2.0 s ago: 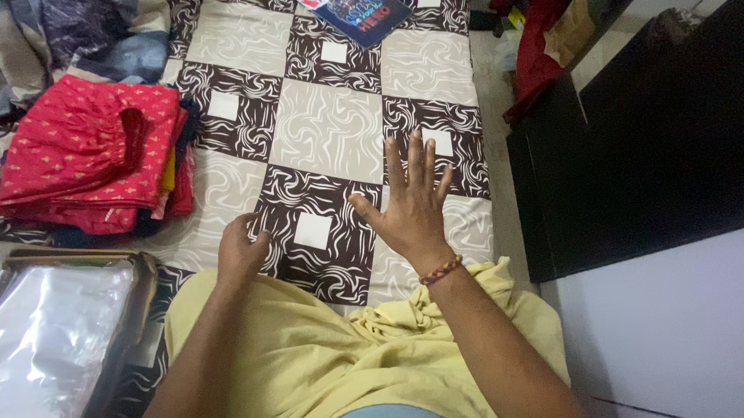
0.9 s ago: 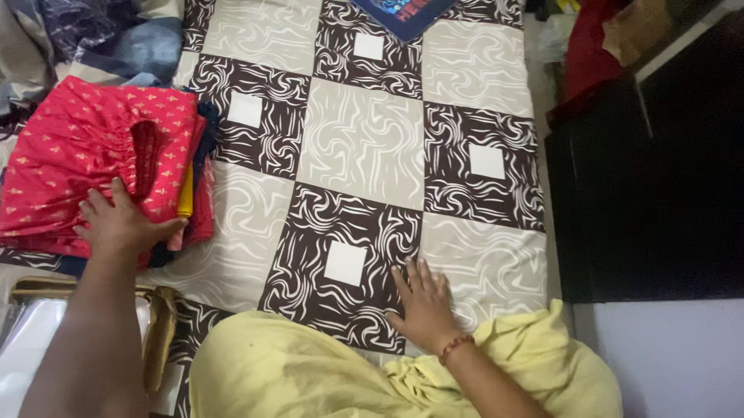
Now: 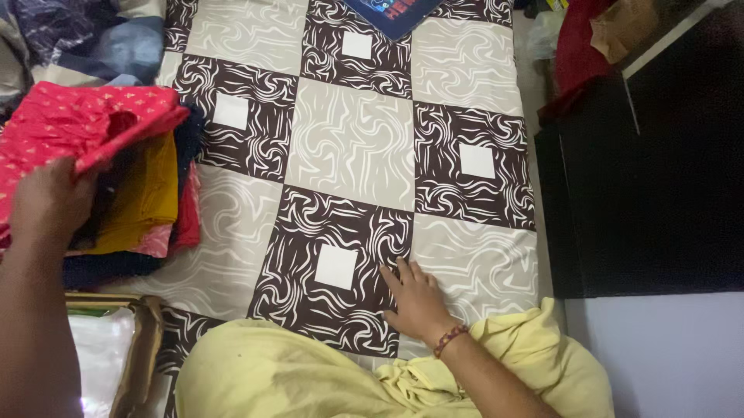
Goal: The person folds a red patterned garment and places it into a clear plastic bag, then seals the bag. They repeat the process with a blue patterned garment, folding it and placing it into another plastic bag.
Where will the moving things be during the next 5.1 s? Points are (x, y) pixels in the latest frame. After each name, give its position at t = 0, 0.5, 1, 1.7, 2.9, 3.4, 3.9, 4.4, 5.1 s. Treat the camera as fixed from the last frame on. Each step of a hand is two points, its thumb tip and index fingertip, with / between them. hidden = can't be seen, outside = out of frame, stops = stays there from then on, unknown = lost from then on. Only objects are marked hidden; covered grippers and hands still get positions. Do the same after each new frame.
red patterned pants with elastic waistband: (84, 134) (141, 166) (154, 174) (257, 134) (421, 240) (434, 246) (438, 249) (431, 246) (438, 251)
left hand: (98, 168)/(75, 184) (170, 181)/(175, 192) (136, 198)/(67, 190) (269, 131)/(257, 107) (358, 279)/(344, 261) (376, 294)/(378, 293) (418, 289)/(395, 251) (383, 240)/(370, 231) (387, 236)/(379, 231)
right hand: (385, 314)/(384, 264) (370, 300)/(373, 253) (273, 260)/(261, 207) (334, 190)/(362, 161) (443, 263)/(477, 247) (473, 271)/(471, 258) (451, 254)/(483, 233) (456, 245)/(483, 231) (468, 252)/(482, 250)

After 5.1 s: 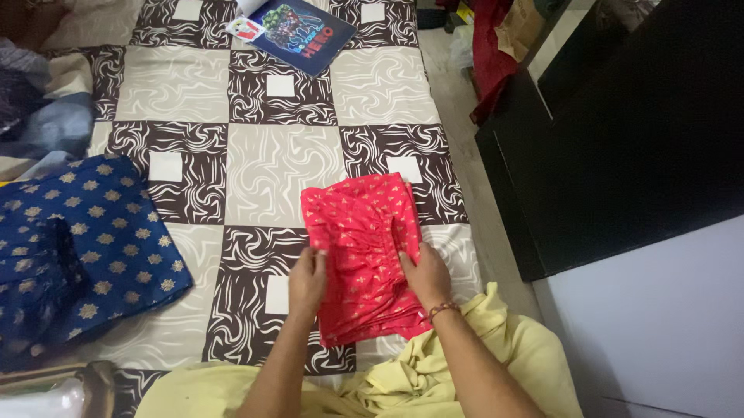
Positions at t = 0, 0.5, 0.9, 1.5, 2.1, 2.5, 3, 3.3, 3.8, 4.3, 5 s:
red patterned pants with elastic waistband: (365, 255) (359, 253) (249, 248) (245, 281) (245, 281) (245, 281) (245, 281) (245, 281) hidden hidden hidden
red patterned top with white neckline trim: hidden (369, 261) (369, 261) (369, 261) (371, 262) (372, 247) (269, 178) (237, 251) (257, 270) (327, 260) (355, 259)
left hand: (324, 251)/(318, 248) (333, 266)/(334, 253) (208, 260)/(209, 234) (304, 285)/(293, 273) (341, 317)/(343, 322) (352, 268)/(359, 267) (202, 162)/(205, 165) (195, 294)/(205, 292) (222, 303)/(210, 302) (330, 292)/(323, 286) (256, 335)/(223, 323)
right hand: (404, 251)/(418, 247) (373, 249)/(371, 235) (276, 248)/(277, 222) (405, 264)/(426, 246) (404, 275)/(400, 266) (416, 255)/(415, 249) (317, 153)/(305, 150) (283, 264)/(284, 236) (302, 284)/(327, 264) (367, 244)/(364, 223) (374, 248)/(377, 221)

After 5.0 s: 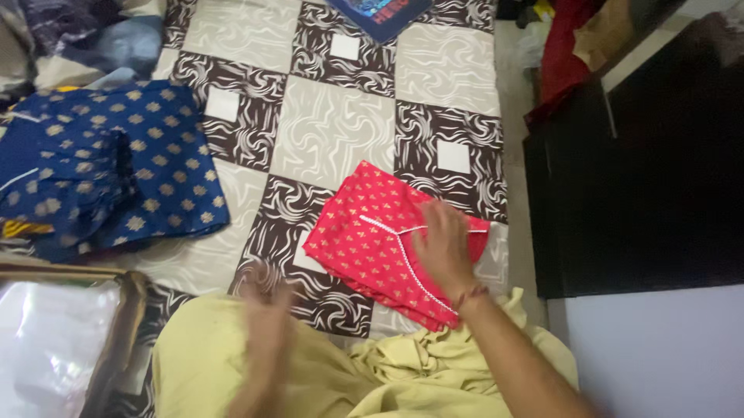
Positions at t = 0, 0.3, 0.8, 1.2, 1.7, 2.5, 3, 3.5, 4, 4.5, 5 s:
clear plastic bag: hidden (44, 365) (46, 366) (38, 363) (51, 362) (80, 170) (316, 231) (328, 227) (316, 249) (259, 277) (274, 220)
left hand: (289, 292)/(260, 275) (94, 359)/(37, 361) (68, 387)/(41, 391) (53, 391)/(32, 396) (40, 407)/(26, 409) (220, 213)/(220, 208) (355, 291)/(365, 286) (335, 305)/(342, 291) (232, 256)/(248, 247) (173, 298)/(171, 282) (181, 180)/(197, 150)
right hand: (417, 233)/(426, 207) (355, 307)/(353, 275) (360, 323)/(355, 293) (358, 312)/(352, 284) (363, 313)/(358, 281) (351, 301)/(354, 267) (353, 259)/(388, 220) (389, 240)/(390, 240) (318, 300)/(317, 311) (349, 226)/(364, 208) (364, 231)/(362, 229)

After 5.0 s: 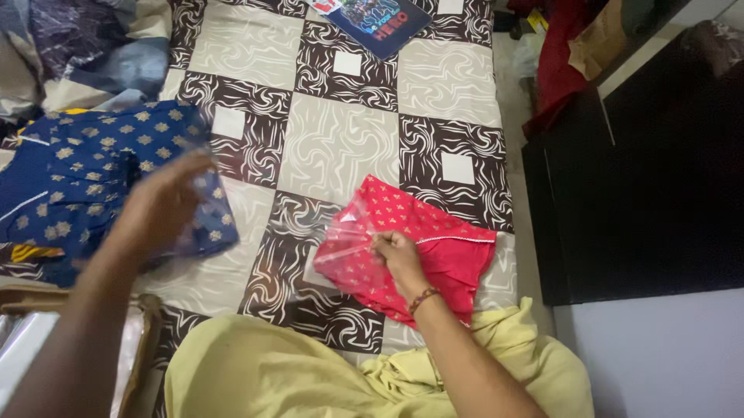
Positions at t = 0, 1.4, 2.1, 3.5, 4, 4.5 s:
red patterned top with white neckline trim: (406, 250) (407, 255) (405, 258) (462, 281) (466, 281) (452, 297)
clear plastic bag: (285, 232) (246, 207) (246, 207) (254, 213) (286, 230) (289, 235)
left hand: (193, 196)/(209, 165) (329, 255)/(320, 259) (375, 257)/(361, 241) (341, 253)/(334, 253) (377, 280)/(369, 275) (364, 274)/(354, 262)
right hand: (373, 240)/(371, 239) (411, 214)/(426, 189) (405, 229)/(395, 201) (450, 266)/(457, 227) (459, 266)/(461, 225) (429, 291)/(424, 257)

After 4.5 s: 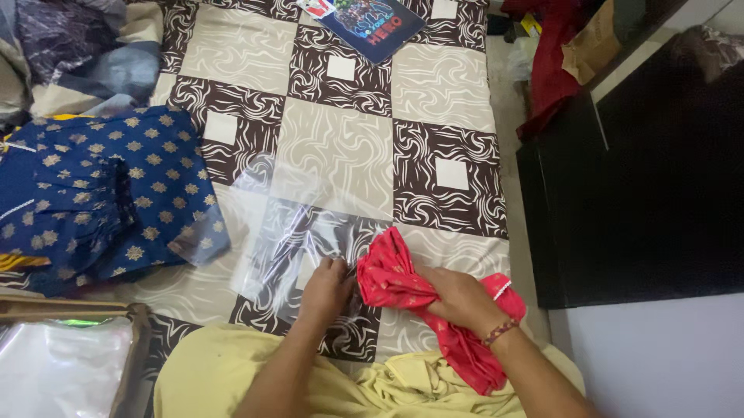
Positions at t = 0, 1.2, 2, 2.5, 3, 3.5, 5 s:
red patterned top with white neckline trim: (442, 304) (449, 310) (472, 299) (476, 304) (499, 289) (477, 298) (430, 305)
clear plastic bag: (277, 242) (287, 247) (286, 231) (232, 224) (341, 261) (307, 241) (316, 245)
left hand: (353, 280)/(344, 269) (356, 306)/(344, 268) (325, 277)/(317, 280) (279, 205)/(279, 201) (387, 236)/(412, 211) (391, 291)/(377, 259) (361, 256)/(358, 255)
right hand: (418, 299)/(413, 264) (431, 307)/(427, 266) (463, 300)/(474, 253) (468, 307)/(477, 259) (495, 284)/(513, 243) (464, 295)/(464, 250) (402, 295)/(397, 267)

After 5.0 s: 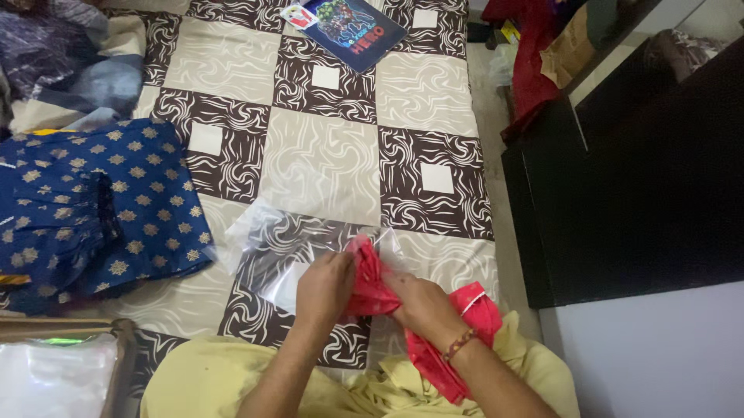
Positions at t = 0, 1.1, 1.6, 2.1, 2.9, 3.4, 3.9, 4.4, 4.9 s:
red patterned top with white neckline trim: (421, 313) (438, 323) (419, 320) (425, 318) (415, 323) (416, 325) (423, 328) (420, 325) (410, 321)
clear plastic bag: (305, 255) (321, 256) (336, 266) (372, 267) (373, 275) (379, 275) (387, 270) (387, 265) (377, 266)
left hand: (350, 265)/(347, 264) (358, 276)/(356, 269) (385, 318)/(396, 297) (379, 338)/(342, 306) (395, 334)/(428, 330) (396, 345)/(390, 340) (404, 326)/(375, 285) (379, 329)/(384, 302) (401, 337)/(403, 313)
right hand: (392, 304)/(387, 275) (421, 319)/(408, 291) (409, 310)/(404, 295) (417, 304)/(410, 276) (403, 291)/(402, 268) (419, 318)/(434, 279) (402, 332)/(399, 311) (372, 315)/(365, 276) (354, 315)/(347, 281)

